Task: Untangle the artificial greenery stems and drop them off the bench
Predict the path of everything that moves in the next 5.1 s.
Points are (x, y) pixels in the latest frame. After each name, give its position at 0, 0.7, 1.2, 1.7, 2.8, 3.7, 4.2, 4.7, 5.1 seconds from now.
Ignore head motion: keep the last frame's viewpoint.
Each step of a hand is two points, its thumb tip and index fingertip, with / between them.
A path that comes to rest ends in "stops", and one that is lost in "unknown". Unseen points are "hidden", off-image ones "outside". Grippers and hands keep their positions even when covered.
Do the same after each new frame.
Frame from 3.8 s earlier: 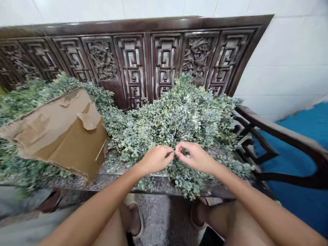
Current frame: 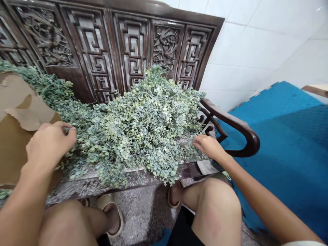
artificial greenery branch: (188, 146) (178, 108) (147, 134) (146, 138) (141, 142) (138, 147) (136, 152) (136, 146) (138, 147)
left hand: (74, 127)/(71, 129) (121, 132)/(123, 129) (132, 133)/(132, 127) (137, 143)/(133, 141) (133, 143)/(136, 143) (134, 144)/(134, 149) (121, 155)/(119, 161) (65, 167)/(71, 165) (140, 147)/(140, 140)
right hand: (195, 143)/(196, 145) (199, 87)/(203, 90) (153, 119)/(154, 120) (164, 126)/(154, 117) (139, 139)/(137, 139) (138, 142)/(139, 146) (140, 138)/(140, 142) (139, 137)/(138, 140) (137, 134)/(136, 138)

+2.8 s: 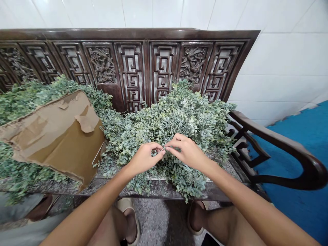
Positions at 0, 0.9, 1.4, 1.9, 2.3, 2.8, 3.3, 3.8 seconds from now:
artificial greenery branch: (170, 152) (167, 156) (165, 161) (166, 155) (167, 156) (176, 154) (174, 151) (172, 153)
left hand: (163, 152)/(165, 152) (164, 153)/(163, 158) (153, 162)/(151, 167) (106, 165)/(109, 164) (169, 157)/(168, 150) (177, 156)/(175, 151) (171, 145)/(175, 148) (167, 150)/(171, 157)
right hand: (169, 148)/(166, 149) (168, 152)/(168, 155) (170, 148)/(169, 152) (169, 146)/(167, 150) (168, 144)/(167, 147) (176, 140)/(174, 142) (174, 149)/(173, 145) (172, 150)/(171, 150)

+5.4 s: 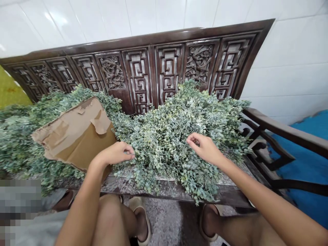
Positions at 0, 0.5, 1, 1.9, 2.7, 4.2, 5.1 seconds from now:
artificial greenery branch: (186, 150) (184, 150) (180, 151) (179, 150) (180, 151) (177, 152) (177, 152)
left hand: (136, 157)/(134, 160) (152, 145)/(148, 152) (181, 150)/(180, 147) (173, 149)/(171, 149) (180, 155)/(174, 152) (173, 150)/(176, 149) (173, 152)/(176, 151)
right hand: (189, 141)/(189, 143) (186, 140)/(187, 143) (182, 143)/(181, 144) (184, 146)/(192, 151) (180, 146)/(181, 146) (179, 147)/(179, 147) (177, 149)/(177, 151)

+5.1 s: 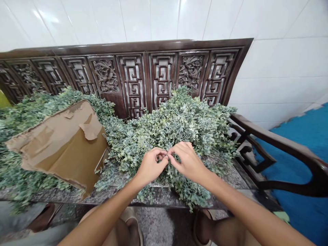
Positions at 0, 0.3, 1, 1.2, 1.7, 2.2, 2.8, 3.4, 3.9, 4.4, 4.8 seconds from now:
artificial greenery branch: (170, 159) (170, 159) (177, 153) (175, 154) (173, 157) (174, 157) (170, 156) (171, 157) stops
left hand: (166, 158)/(170, 157) (165, 158)/(166, 160) (124, 175)/(124, 175) (115, 173)/(116, 171) (152, 158)/(153, 156) (167, 153)/(167, 153) (166, 154)/(168, 154) (169, 155)/(169, 156) (170, 159)/(168, 155) (168, 158)/(170, 158) (167, 158)/(167, 156)
right hand: (171, 155)/(170, 157) (170, 156)/(169, 158) (179, 143)/(179, 146) (178, 144)/(178, 147) (176, 148)/(176, 149) (179, 149)/(179, 151) (172, 153)/(171, 155) (174, 153)/(172, 152) (173, 156)/(172, 156) (172, 154)/(171, 155) (173, 157)/(171, 156)

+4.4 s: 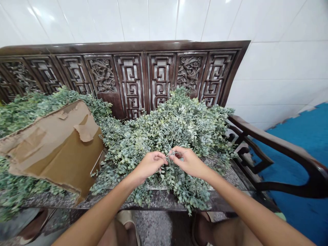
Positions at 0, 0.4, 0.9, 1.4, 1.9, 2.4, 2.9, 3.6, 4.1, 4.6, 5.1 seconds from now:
left hand: (167, 160)/(168, 161) (165, 160)/(166, 159) (168, 160)/(168, 158) (167, 159)/(167, 160) (164, 161)/(167, 162) (158, 152)/(160, 156) (144, 151)/(147, 151) (163, 160)/(164, 158) (156, 150)/(155, 151) (159, 155)/(159, 154) (156, 152)/(156, 153)
right hand: (170, 156)/(169, 157) (171, 159)/(170, 158) (171, 157)/(172, 160) (171, 159)/(171, 160) (170, 160)/(169, 162) (173, 152)/(173, 153) (169, 154)/(169, 156) (167, 157)/(168, 158) (167, 158)/(167, 156) (168, 161)/(169, 164) (170, 156)/(170, 159)

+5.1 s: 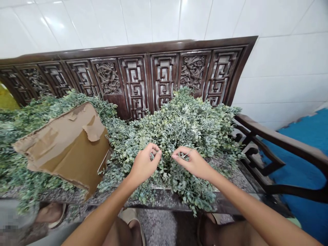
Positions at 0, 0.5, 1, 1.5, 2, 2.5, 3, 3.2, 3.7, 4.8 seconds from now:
artificial greenery branch: (173, 161) (176, 158) (172, 156) (176, 161) (175, 158) (177, 154) (180, 152) (178, 154) (176, 165) (175, 168)
left hand: (159, 152)/(159, 153) (108, 149)/(107, 151) (111, 152)/(112, 149) (176, 167)/(174, 160) (173, 151)/(173, 149) (172, 160)/(170, 148) (169, 162)/(169, 164) (169, 157)/(171, 162) (172, 160)/(174, 169) (172, 162)/(175, 167)
right hand: (173, 156)/(173, 159) (174, 154)/(176, 158) (171, 152)/(175, 153) (173, 149)/(174, 149) (178, 160)/(178, 160) (186, 153)/(187, 154) (194, 147)/(195, 149) (191, 151)/(188, 145) (175, 160)/(173, 160) (175, 156)/(175, 161)

